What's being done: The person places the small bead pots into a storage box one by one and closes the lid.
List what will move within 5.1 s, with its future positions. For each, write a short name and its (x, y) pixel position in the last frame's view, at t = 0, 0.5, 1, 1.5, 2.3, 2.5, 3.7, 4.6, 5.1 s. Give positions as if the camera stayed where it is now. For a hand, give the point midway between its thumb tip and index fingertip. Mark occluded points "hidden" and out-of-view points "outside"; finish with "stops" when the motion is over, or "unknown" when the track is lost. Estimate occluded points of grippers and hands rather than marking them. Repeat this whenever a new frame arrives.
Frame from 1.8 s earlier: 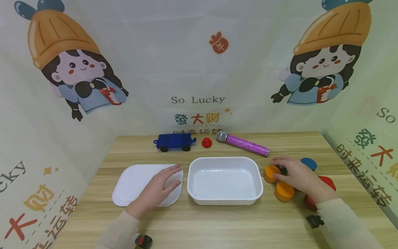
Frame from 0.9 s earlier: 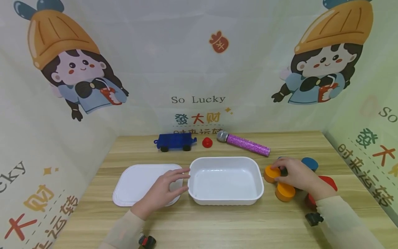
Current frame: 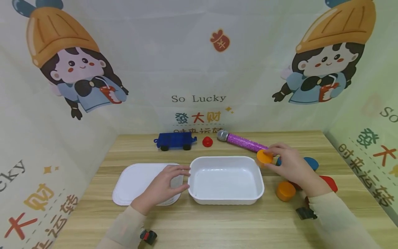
round orange bead pot: (265, 158) (241, 162) (219, 168) (206, 171) (201, 173) stops
right hand: (255, 157) (234, 160) (212, 167) (200, 169) (195, 170) (196, 171) (243, 167) (272, 184) (274, 188)

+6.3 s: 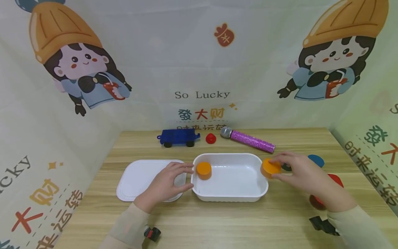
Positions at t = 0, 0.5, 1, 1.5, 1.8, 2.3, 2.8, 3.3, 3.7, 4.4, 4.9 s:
round orange bead pot: (271, 168) (239, 174) (218, 181) (208, 185) (204, 187) stops
right hand: (260, 166) (232, 173) (212, 178) (203, 182) (199, 183) (204, 181) (230, 172) (261, 170) (280, 174) (304, 189) (308, 195)

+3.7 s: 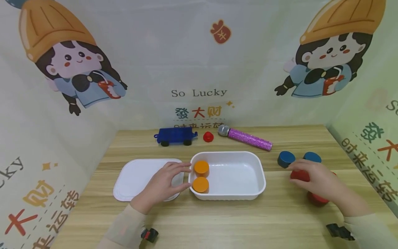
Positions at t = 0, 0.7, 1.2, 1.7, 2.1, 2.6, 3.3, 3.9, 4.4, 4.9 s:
round red bead pot: (317, 200) (317, 200) (317, 197) (309, 192) (286, 181) (265, 169) (231, 168) (219, 167) stops
right hand: (277, 172) (301, 187) (305, 192) (297, 189) (277, 178) (258, 167) (224, 167) (213, 166) (211, 166) (230, 164)

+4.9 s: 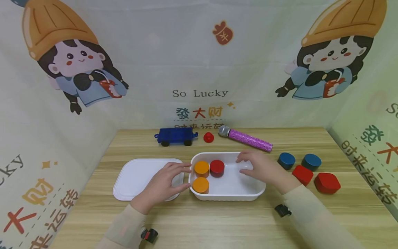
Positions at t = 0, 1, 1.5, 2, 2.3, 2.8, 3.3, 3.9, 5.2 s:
square red bead pot: (303, 175) (303, 175) (301, 176) (301, 177) (300, 176) (286, 169) (264, 169) (237, 178) (218, 184)
right hand: (230, 164) (287, 170) (289, 172) (289, 173) (287, 173) (274, 167) (254, 167) (229, 176) (212, 181)

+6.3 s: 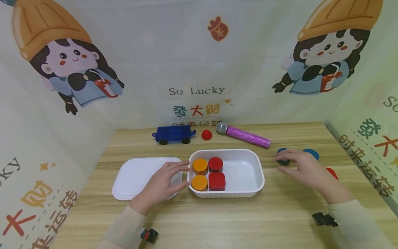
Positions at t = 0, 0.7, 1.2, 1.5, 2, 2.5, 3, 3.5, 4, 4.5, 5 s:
square red bead pot: (331, 174) (331, 174) (324, 177) (324, 177) (304, 171) (277, 161) (247, 160) (234, 164) stops
right hand: (266, 162) (303, 165) (309, 173) (309, 173) (290, 169) (265, 159) (237, 158) (224, 161) (222, 162) (224, 162) (239, 155)

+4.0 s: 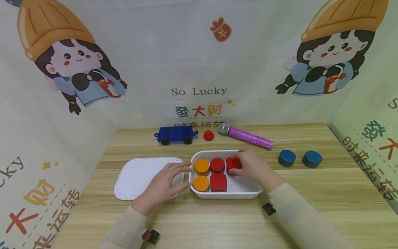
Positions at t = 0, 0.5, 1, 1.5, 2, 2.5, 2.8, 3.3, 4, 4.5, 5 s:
round blue bead pot: (287, 158) (287, 158) (287, 158) (287, 158) (287, 158) (287, 159) (285, 159) (272, 162) (245, 178) (239, 182) (237, 183)
right hand: (223, 163) (226, 162) (241, 156) (263, 151) (273, 153) (274, 156) (272, 156) (260, 159) (236, 174) (231, 178) (228, 180)

